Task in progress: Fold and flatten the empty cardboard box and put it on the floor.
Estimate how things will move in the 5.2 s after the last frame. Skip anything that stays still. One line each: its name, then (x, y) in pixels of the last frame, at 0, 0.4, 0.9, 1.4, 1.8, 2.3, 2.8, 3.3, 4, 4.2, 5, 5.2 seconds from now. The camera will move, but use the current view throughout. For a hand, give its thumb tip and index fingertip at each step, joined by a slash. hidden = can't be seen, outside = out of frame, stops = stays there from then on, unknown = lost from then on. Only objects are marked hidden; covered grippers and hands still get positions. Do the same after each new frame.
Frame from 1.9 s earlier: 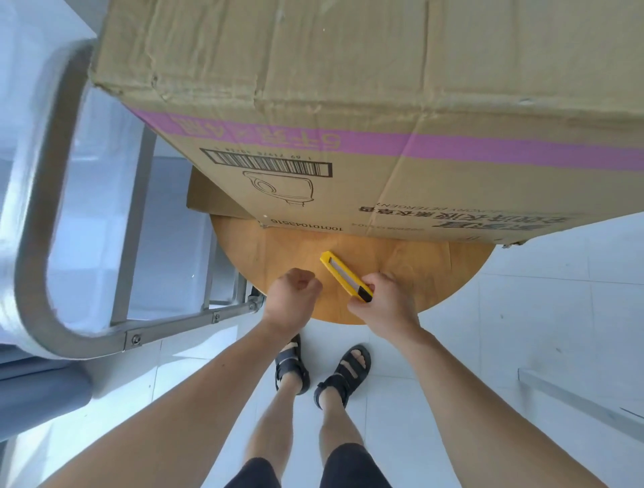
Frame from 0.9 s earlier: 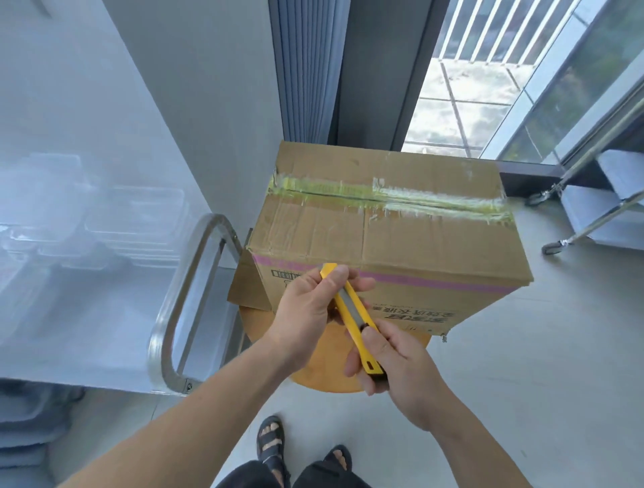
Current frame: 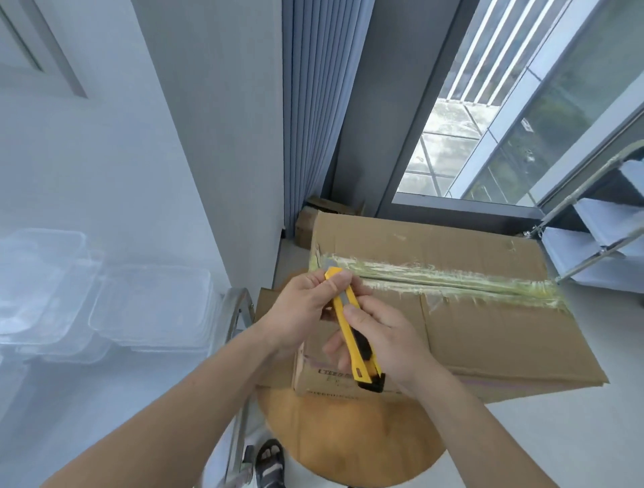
large taped cardboard box: (443, 307) (443, 307) (434, 305) (435, 305) (433, 306) (434, 304) (432, 306) (437, 305) (446, 290) (444, 289) (427, 287) (424, 290)
yellow utility knife: (353, 327) (343, 292) (338, 282) (329, 276) (325, 276) (327, 293) (332, 305) (366, 286) (391, 276) (389, 274) (356, 263) (348, 263)
left hand: (344, 273)/(359, 291) (310, 237)/(306, 251) (326, 234)/(309, 245) (325, 236)/(310, 246) (324, 236)/(308, 246) (325, 235)/(306, 245) (324, 235)/(305, 246) (316, 242)/(308, 249) (321, 274)/(312, 278) (323, 276)/(311, 281) (318, 269)/(315, 278) (317, 272)/(316, 279)
right hand: (345, 305)/(332, 313) (341, 275)/(336, 283) (335, 267)/(337, 282) (327, 266)/(332, 273) (324, 266)/(329, 269) (329, 284)/(332, 285) (325, 292)/(332, 304) (361, 278)/(359, 289) (388, 272)/(377, 275) (386, 270)/(376, 274) (357, 261)/(335, 257) (352, 259)/(340, 261)

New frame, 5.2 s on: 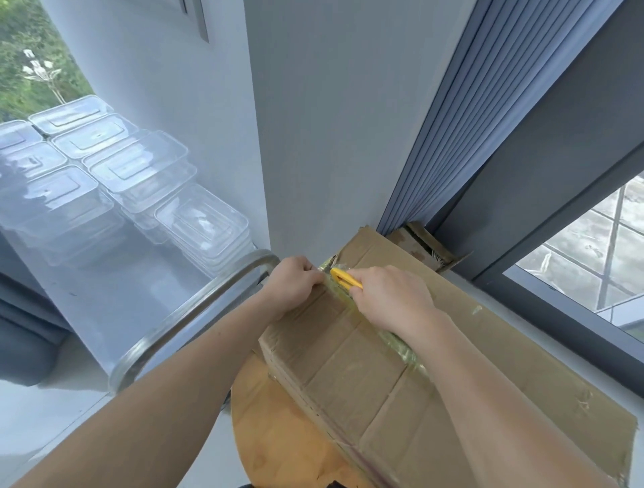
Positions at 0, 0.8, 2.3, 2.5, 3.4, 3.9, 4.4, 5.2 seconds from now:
large taped cardboard box: (428, 367) (428, 366) (448, 385) (443, 383) (440, 396) (435, 395) (429, 394) (440, 400)
yellow utility knife: (351, 283) (353, 287) (387, 320) (395, 329) (424, 354) (447, 372) (448, 377) (502, 415)
left hand: (322, 274)/(316, 280) (322, 271)/(313, 280) (348, 299)/(341, 301) (348, 302)/(341, 305) (377, 304)/(378, 271) (398, 310)/(394, 274) (416, 324)/(424, 294) (464, 361)/(445, 313)
right hand: (356, 281)/(348, 277) (365, 288)/(349, 280) (403, 320)/(388, 321) (412, 329)/(398, 331) (442, 350)/(426, 347) (467, 372)/(443, 364) (459, 375)/(439, 364) (528, 417)/(511, 413)

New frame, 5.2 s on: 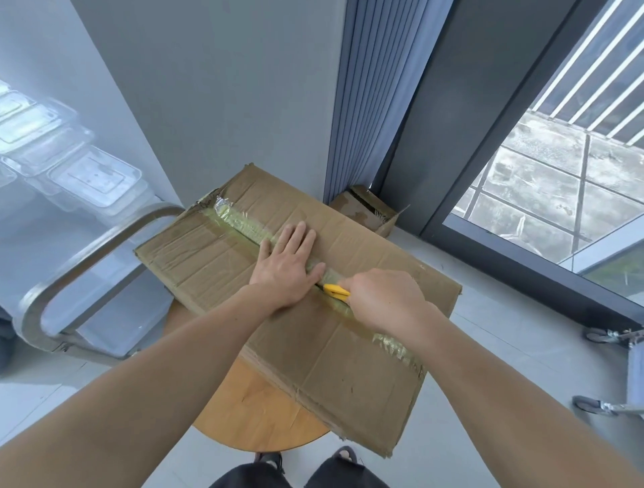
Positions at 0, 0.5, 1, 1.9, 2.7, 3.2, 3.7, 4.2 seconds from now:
large taped cardboard box: (307, 297) (308, 295) (307, 297) (310, 293) (314, 298) (306, 295) (294, 278) (299, 274)
yellow utility knife: (341, 293) (370, 308) (394, 325) (430, 347) (449, 356) (453, 359) (459, 365) (447, 372)
left hand: (322, 261)/(311, 226) (339, 263)/(329, 228) (339, 263)/(327, 228) (378, 280)/(369, 244) (411, 302)/(407, 262) (412, 302)/(406, 262) (420, 304)/(427, 267) (460, 325)/(473, 282)
right hand: (358, 290)/(351, 292) (391, 305)/(370, 306) (420, 327)/(407, 332) (479, 346)/(457, 353) (494, 354)/(472, 357) (498, 362)/(473, 364) (463, 366)/(454, 363) (449, 373)/(443, 388)

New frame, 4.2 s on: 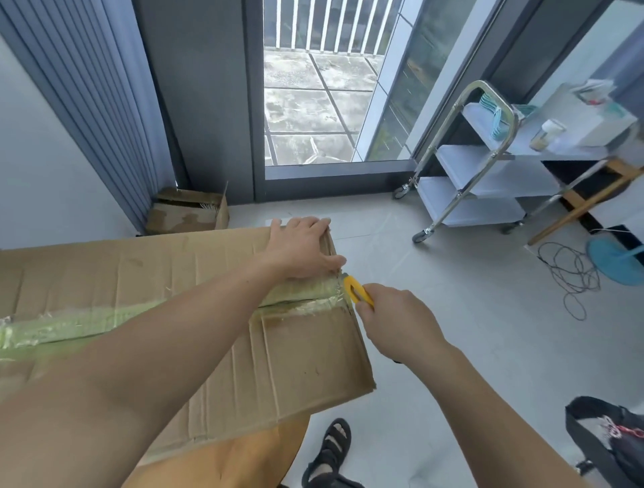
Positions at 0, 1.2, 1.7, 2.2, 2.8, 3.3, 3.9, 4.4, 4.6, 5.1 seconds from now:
yellow utility knife: (362, 298) (344, 287) (345, 283) (345, 283) (346, 286) (347, 289) (356, 292) (343, 284) (339, 282) (344, 297)
right hand: (364, 297)/(368, 311) (363, 301)/(357, 305) (355, 293)/(355, 300) (360, 292)/(359, 305) (368, 298)/(363, 304) (365, 298)/(363, 306) (362, 296)/(367, 311) (358, 293)/(359, 302) (358, 295)/(353, 300) (369, 306)/(361, 313)

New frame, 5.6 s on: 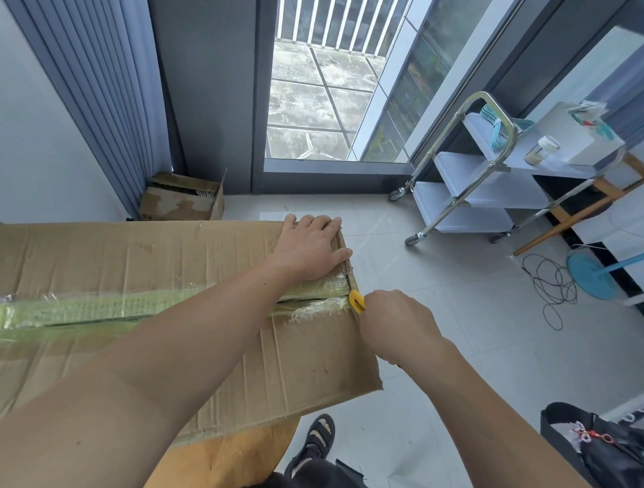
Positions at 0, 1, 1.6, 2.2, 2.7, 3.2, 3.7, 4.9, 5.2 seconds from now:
large taped cardboard box: (186, 325) (176, 330) (179, 335) (198, 339) stops
yellow utility knife: (358, 304) (367, 313) (394, 346) (324, 363) outside outside outside outside outside
left hand: (349, 246)/(337, 216) (329, 310)/(311, 301) (326, 309)/(312, 293) (256, 352)/(265, 366) (100, 460)/(126, 473) outside outside outside/(138, 474) outside
right hand: (377, 311)/(377, 323) (386, 321)/(384, 332) (386, 336)/(385, 340) (333, 359)/(322, 380) outside outside outside/(178, 487) outside/(206, 468) outside

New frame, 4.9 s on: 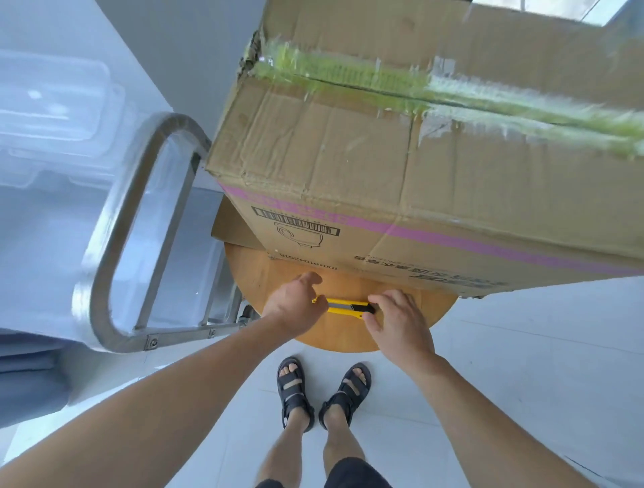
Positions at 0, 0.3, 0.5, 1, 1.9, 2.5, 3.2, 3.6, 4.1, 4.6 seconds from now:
large taped cardboard box: (428, 146) (428, 146) (428, 146) (430, 157) (440, 158) (445, 154) (433, 185) (423, 195) (430, 159) (428, 181)
left hand: (322, 293)/(320, 277) (350, 287)/(356, 277) (372, 206)/(378, 198) (438, 110)/(427, 93) (476, 109)/(449, 77) (522, 59)/(467, 73) (472, 260)/(446, 236) (435, 285)/(452, 217) (431, 233)/(420, 219) (420, 257)/(420, 236)
right hand: (367, 315)/(371, 300) (395, 301)/(390, 300) (451, 244)/(434, 240) (508, 135)/(524, 96) (494, 134)/(534, 92) (550, 107)/(617, 29) (576, 348)/(582, 292) (513, 284)/(530, 229) (487, 241)/(503, 236) (477, 269)/(475, 242)

